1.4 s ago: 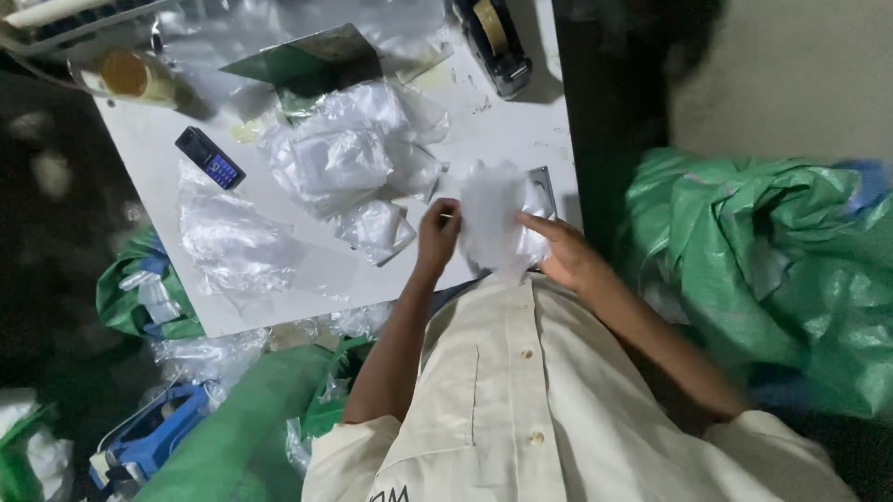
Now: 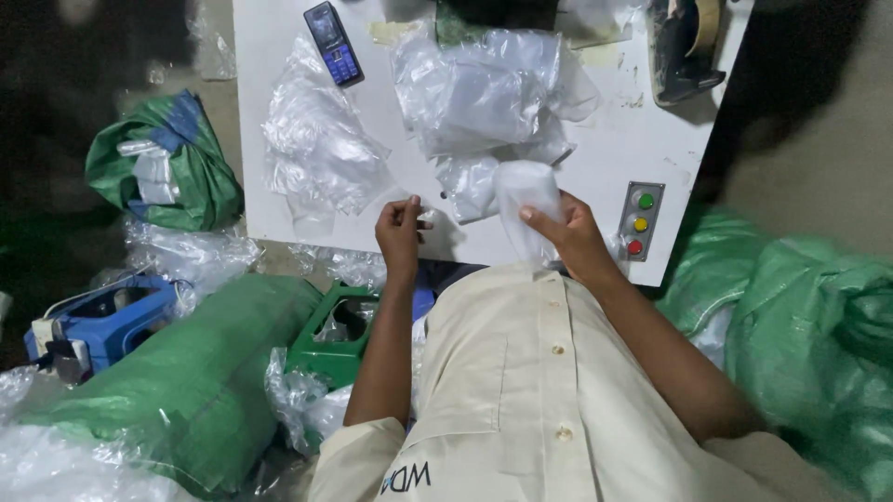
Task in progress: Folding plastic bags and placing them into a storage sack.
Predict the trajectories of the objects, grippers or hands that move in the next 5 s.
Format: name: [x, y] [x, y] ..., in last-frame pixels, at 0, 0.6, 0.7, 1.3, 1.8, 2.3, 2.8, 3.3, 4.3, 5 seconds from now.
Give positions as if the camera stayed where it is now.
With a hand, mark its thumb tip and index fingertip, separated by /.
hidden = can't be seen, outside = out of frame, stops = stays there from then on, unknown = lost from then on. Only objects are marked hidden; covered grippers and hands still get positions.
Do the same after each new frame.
clear plastic bag: [530, 206] [534, 219] [542, 221] [549, 204] [550, 212] [534, 222] [531, 243] [571, 238] [594, 238] [594, 253]
left hand: [422, 203]/[418, 209] [516, 172]/[517, 195] [530, 175]/[526, 199] [596, 218]/[589, 219] [539, 231]/[547, 201] [528, 221]/[526, 211] [523, 233]/[522, 224] [535, 220]/[527, 214] [585, 218]/[582, 220] [555, 212]/[549, 218]
right hand: [521, 209]/[532, 200] [539, 223]/[534, 201] [544, 232]/[532, 210] [564, 231]/[561, 235] [553, 213]/[559, 209] [531, 250]/[537, 221] [538, 235]/[545, 229] [610, 162]/[615, 148] [587, 214]/[590, 233] [740, 293]/[746, 295]

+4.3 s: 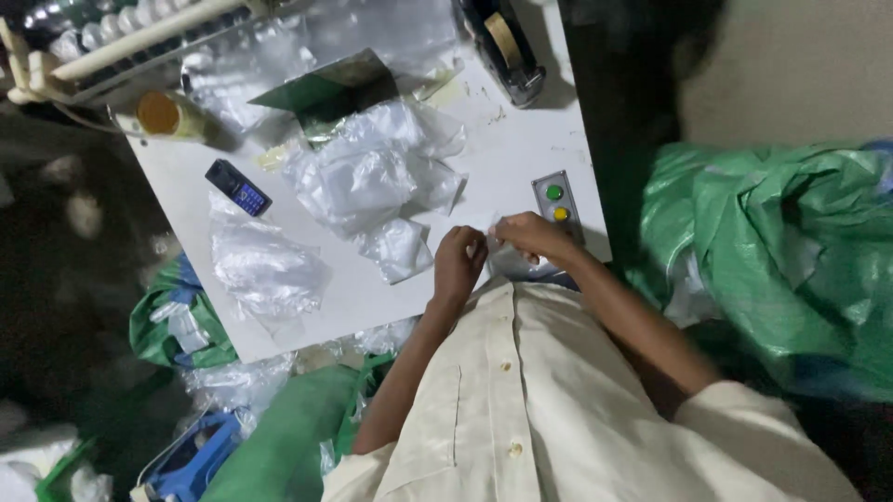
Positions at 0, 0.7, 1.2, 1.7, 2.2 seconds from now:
clear plastic bag: [505, 254] [516, 265] [469, 245] [462, 240] [478, 273]
left hand: [485, 243]/[482, 245] [464, 246]/[464, 252] [470, 274]/[468, 245] [460, 242]/[460, 220] [468, 274]/[461, 263]
right hand: [492, 235]/[505, 248] [660, 248]/[668, 246] [482, 239]/[492, 237] [473, 265]/[467, 235] [482, 271]/[481, 257]

